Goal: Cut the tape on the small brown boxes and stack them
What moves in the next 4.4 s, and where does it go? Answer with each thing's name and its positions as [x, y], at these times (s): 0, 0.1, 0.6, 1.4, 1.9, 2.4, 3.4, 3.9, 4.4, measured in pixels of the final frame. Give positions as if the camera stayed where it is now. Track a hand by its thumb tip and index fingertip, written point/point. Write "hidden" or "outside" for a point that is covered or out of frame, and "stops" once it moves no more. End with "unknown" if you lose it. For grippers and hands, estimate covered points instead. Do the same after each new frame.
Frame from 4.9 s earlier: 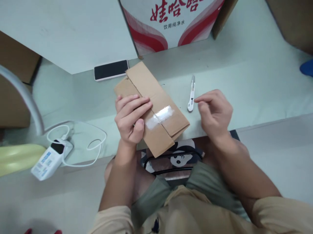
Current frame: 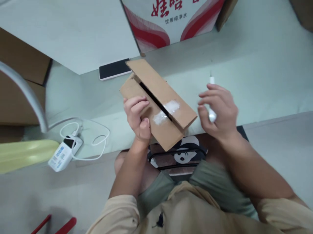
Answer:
small brown cardboard box: [157, 104] [162, 103] [146, 88] [147, 85] [157, 99] [148, 99] [221, 87] hidden hidden
white utility knife: [212, 96] [203, 93] [208, 97] stops
left hand: [145, 118]/[149, 104] [142, 117]/[147, 108] [108, 101]/[120, 100] [125, 99]/[127, 98] unknown
right hand: [198, 110]/[197, 107] [187, 102]/[189, 98] [183, 106]/[174, 106] [192, 100]/[193, 97] [218, 96]/[213, 105] [215, 85]/[208, 90] [274, 114]/[286, 110] unknown

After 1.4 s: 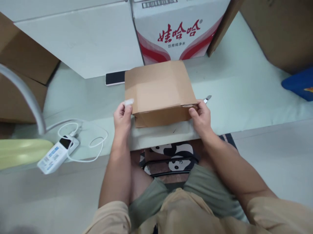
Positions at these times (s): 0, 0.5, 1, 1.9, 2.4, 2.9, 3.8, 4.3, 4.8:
small brown cardboard box: [160, 93] [164, 104] [154, 104] [212, 98] hidden hidden hidden hidden [233, 43]
small brown cardboard box: hidden hidden hidden hidden hidden hidden outside outside [69, 88]
right hand: [189, 108]/[189, 106] [209, 106]/[206, 114] [207, 98]/[202, 101] [249, 121]/[258, 120] unknown

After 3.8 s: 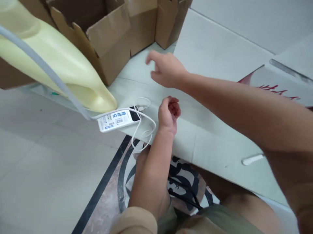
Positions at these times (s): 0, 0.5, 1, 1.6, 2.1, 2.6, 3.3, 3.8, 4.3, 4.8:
small brown cardboard box: [95, 39] [120, 47] [219, 83] [247, 137] [251, 140] [248, 142] [248, 106] [263, 123] [274, 137] [263, 138]
white utility knife: [253, 159] [253, 159] [253, 159] [253, 159] [253, 159] [253, 159] [253, 159] [253, 159] [253, 159] [263, 153]
left hand: [171, 95]/[176, 102] [165, 97]/[170, 102] [170, 97]/[172, 101] [230, 111]/[220, 112] [237, 119]/[228, 109] [225, 116]/[222, 109] [208, 103]/[203, 106] [227, 128]/[218, 138] [243, 136]/[236, 140] [257, 155]/[256, 146]
right hand: [158, 74]/[147, 65] [143, 53]/[140, 45] [265, 106]/[258, 92] [261, 147]/[266, 141] [284, 166]/[270, 151] [284, 172]/[274, 150] [259, 161]/[253, 145] [292, 172]/[281, 149] [281, 165]/[267, 148] [261, 150]/[256, 146]

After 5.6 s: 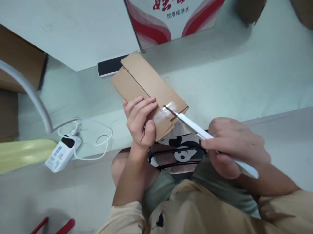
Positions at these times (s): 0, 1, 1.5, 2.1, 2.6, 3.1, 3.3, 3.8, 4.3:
small brown cardboard box: [149, 96] [153, 94] [153, 94] [154, 93] [155, 93] [153, 94] [155, 93] [134, 96] [136, 86]
white utility knife: [210, 140] [200, 144] [196, 141] [218, 151] [207, 143] [218, 93] [197, 85] [196, 81] [194, 90]
left hand: [151, 120]/[159, 106] [150, 120]/[160, 106] [150, 120]/[159, 106] [150, 121]/[161, 107] [150, 121]/[155, 104] [148, 122]/[152, 110] [150, 121]/[154, 108] [126, 120]/[131, 112] [111, 109]/[122, 101]
right hand: [211, 156]/[198, 152] [199, 149]/[186, 148] [198, 149]/[187, 152] [216, 155]/[204, 157] [208, 145]/[191, 150] [207, 117]/[202, 106] [188, 97]/[190, 86] [184, 103]/[177, 102] [177, 109]/[175, 84]

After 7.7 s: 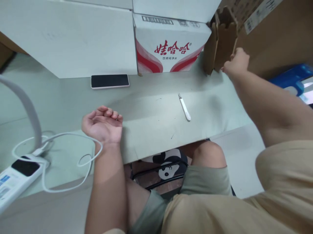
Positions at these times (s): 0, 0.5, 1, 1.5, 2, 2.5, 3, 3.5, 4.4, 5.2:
small brown cardboard box: [226, 40] [199, 62] [199, 62] [199, 62] [199, 62] [199, 62] hidden hidden hidden hidden
small brown cardboard box: hidden outside outside outside outside outside outside outside outside [95, 93]
smartphone in a pale pink case: [110, 81] [110, 81] [104, 85] [110, 87] [108, 86] [108, 87] [109, 87] [110, 86] [113, 85] [113, 85]
left hand: [95, 110]/[102, 111] [86, 113]/[95, 114] [67, 119]/[73, 118] [63, 118]/[72, 120] [59, 119]/[68, 121] [57, 121]/[65, 122] [53, 121]/[64, 123] [52, 123]/[61, 124] [29, 142]/[26, 145] [18, 149]/[13, 152]
right hand: [226, 66]/[231, 55] [157, 94]/[156, 90] [114, 95]/[114, 78] [115, 96]/[117, 81] [115, 97]/[115, 79] [117, 96]/[112, 80] [117, 97]/[113, 83] [115, 96]/[110, 79] [25, 74]/outside unknown

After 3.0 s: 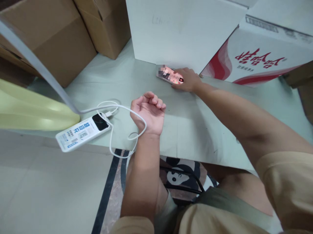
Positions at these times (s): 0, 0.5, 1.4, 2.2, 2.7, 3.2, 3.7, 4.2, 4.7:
small brown cardboard box: [107, 27] [107, 27] [107, 27] [179, 80] [233, 119] [238, 124] [241, 123] [247, 125] [250, 137]
left hand: [138, 92]/[150, 97] [137, 93]/[148, 97] [119, 103]/[122, 104] [111, 105]/[114, 106] [129, 98]/[134, 102] [215, 107]/[214, 108] [186, 112]/[209, 116] [217, 96]/[221, 116] [233, 114]/[225, 127]
right hand: [172, 88]/[173, 73] [170, 86]/[171, 68] [130, 45]/[119, 29] unknown

